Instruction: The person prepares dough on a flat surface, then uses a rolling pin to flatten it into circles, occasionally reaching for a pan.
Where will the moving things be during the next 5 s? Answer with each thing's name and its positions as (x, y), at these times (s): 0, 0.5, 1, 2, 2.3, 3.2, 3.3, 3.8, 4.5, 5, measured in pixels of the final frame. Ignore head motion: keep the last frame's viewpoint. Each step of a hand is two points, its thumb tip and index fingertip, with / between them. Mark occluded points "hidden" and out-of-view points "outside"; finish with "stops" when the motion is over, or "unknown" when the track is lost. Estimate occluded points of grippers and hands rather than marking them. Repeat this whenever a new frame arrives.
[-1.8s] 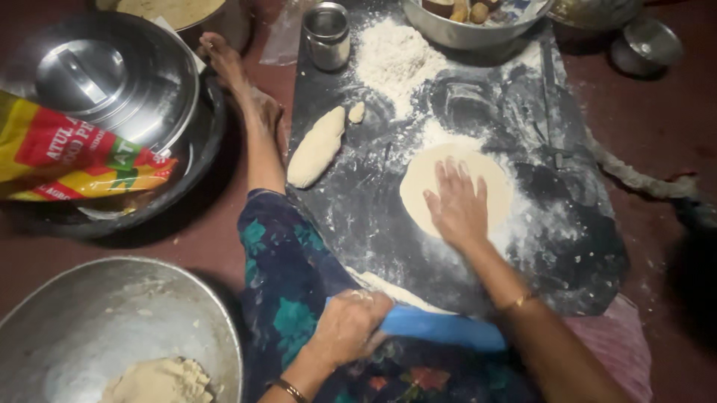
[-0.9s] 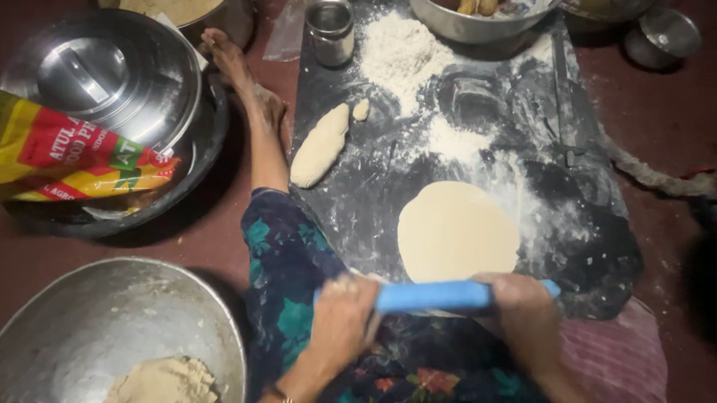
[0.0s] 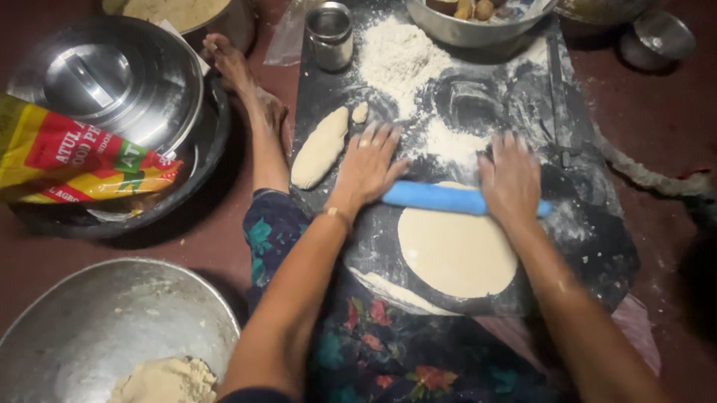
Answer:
blue rolling pin: (444, 199) (453, 350) (458, 352) (453, 348) (448, 261) (474, 348) (466, 340) (445, 182) (456, 328) (451, 178)
flat round dough sheet: (457, 240) (459, 234) (529, 220) (476, 213) (466, 248) (473, 234) (467, 226) (454, 243) (457, 224) (458, 229)
left hand: (409, 167)/(395, 131) (392, 358)/(390, 333) (398, 352)/(389, 330) (400, 360)/(398, 325) (401, 270)/(393, 230) (414, 353)/(407, 332) (412, 350)/(406, 329) (414, 148)/(400, 110) (400, 334)/(393, 313) (420, 136)/(412, 101)
right hand: (481, 168)/(499, 142) (419, 242)/(418, 200) (449, 193)/(466, 166) (442, 210)/(454, 181) (487, 236)/(498, 211) (435, 241)/(432, 202) (433, 224)/(440, 191) (489, 148)/(495, 135) (427, 215)/(440, 185) (496, 140)/(509, 122)

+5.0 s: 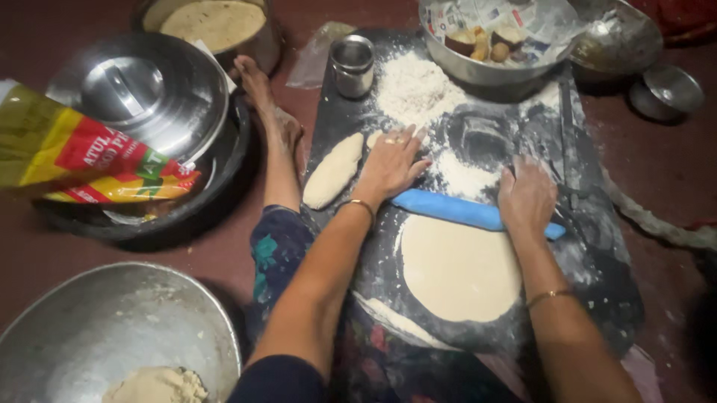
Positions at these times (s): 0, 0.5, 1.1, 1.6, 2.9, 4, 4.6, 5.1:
blue rolling pin: (457, 210) (457, 348) (443, 242) (445, 333) (445, 360) (440, 310) (442, 302) (438, 256)
flat round dough sheet: (462, 262) (468, 259) (460, 261) (463, 258) (472, 280) (474, 260) (458, 265) (459, 259)
left hand: (428, 168)/(421, 134) (401, 364)/(398, 339) (406, 222)/(391, 180) (403, 356)/(394, 324) (380, 365)/(381, 338) (394, 319)/(383, 282) (397, 315)/(389, 281) (403, 241)/(380, 196)
right hand: (503, 176)/(517, 159) (479, 266)/(473, 250) (480, 215)/(487, 189) (489, 298)/(481, 283) (482, 320)/(483, 291) (494, 309)/(496, 288) (480, 244)/(495, 218) (476, 234)/(490, 208)

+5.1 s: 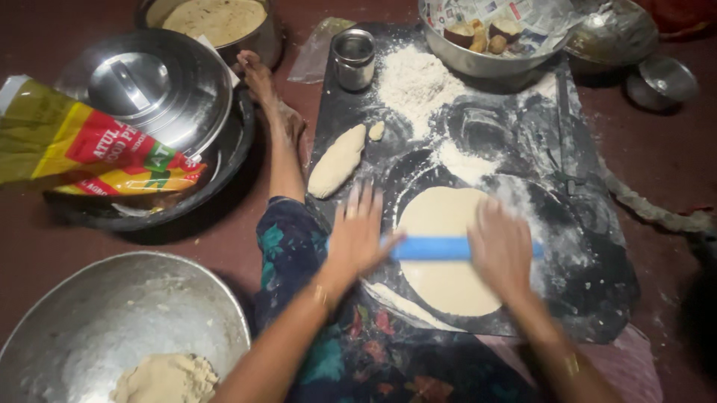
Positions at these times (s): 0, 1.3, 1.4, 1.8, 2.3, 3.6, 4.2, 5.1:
blue rolling pin: (437, 249) (434, 254) (433, 294) (439, 354) (444, 220) (428, 210) (436, 374) (427, 258)
left hand: (403, 234)/(379, 191) (399, 257)/(378, 207) (391, 309)/(376, 265) (392, 356)/(402, 334) (416, 179)/(409, 146) (398, 185)/(387, 141) (384, 366)/(393, 344) (398, 258)/(368, 213)
right hand: (473, 227)/(486, 201) (481, 259)/(491, 231) (494, 293)/(491, 273) (430, 241)/(443, 210) (484, 178)/(501, 151) (467, 187)/(476, 167) (424, 239)/(425, 203) (477, 254)/(487, 229)

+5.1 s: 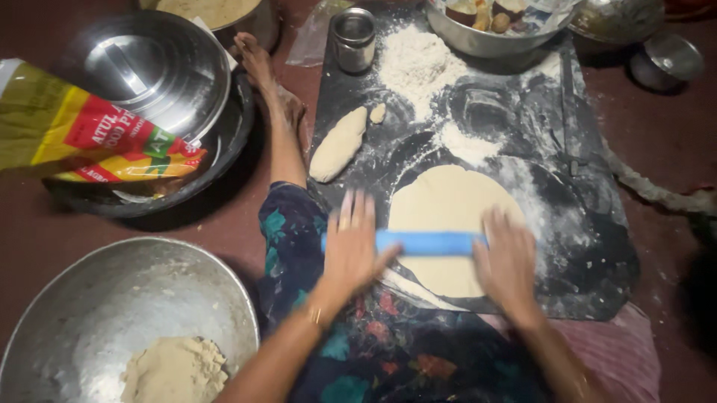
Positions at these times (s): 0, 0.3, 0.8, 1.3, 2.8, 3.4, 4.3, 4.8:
blue rolling pin: (427, 243) (439, 324) (446, 350) (427, 225) (439, 297) (430, 334) stops
flat round dough sheet: (456, 229) (454, 229) (466, 252) (450, 227) (454, 222) (451, 228) (438, 229) (443, 228)
left hand: (397, 243)/(367, 198) (390, 339)/(388, 310) (398, 354)/(390, 333) (393, 224)/(382, 191) (381, 305)/(379, 285) (461, 265)/(448, 248) (507, 245)/(507, 206) (495, 223)/(497, 194)
right hand: (477, 239)/(488, 214) (479, 227)/(478, 204) (450, 243)/(459, 208) (480, 211)/(484, 190) (493, 251)/(492, 233) (522, 227)/(541, 202) (561, 226)/(556, 207) (549, 194)/(550, 175)

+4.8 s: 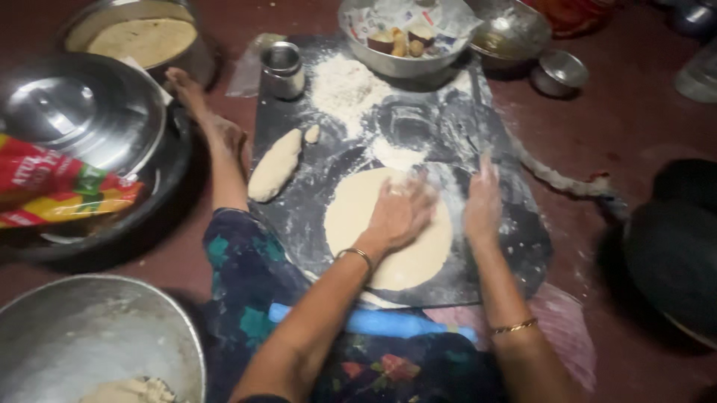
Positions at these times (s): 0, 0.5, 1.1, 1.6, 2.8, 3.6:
flat round dough sheet: (389, 228) (392, 237) (389, 237) (387, 241) (389, 237) (383, 242)
left hand: (431, 217)/(430, 191) (417, 215)/(411, 184) (416, 214)/(401, 183) (412, 204)/(396, 175) (414, 225)/(408, 193) (398, 216)/(379, 184)
right hand: (473, 186)/(473, 169) (431, 219)/(441, 195) (436, 215)/(440, 198) (426, 222)/(434, 196) (439, 192)/(439, 172) (423, 200)/(427, 183)

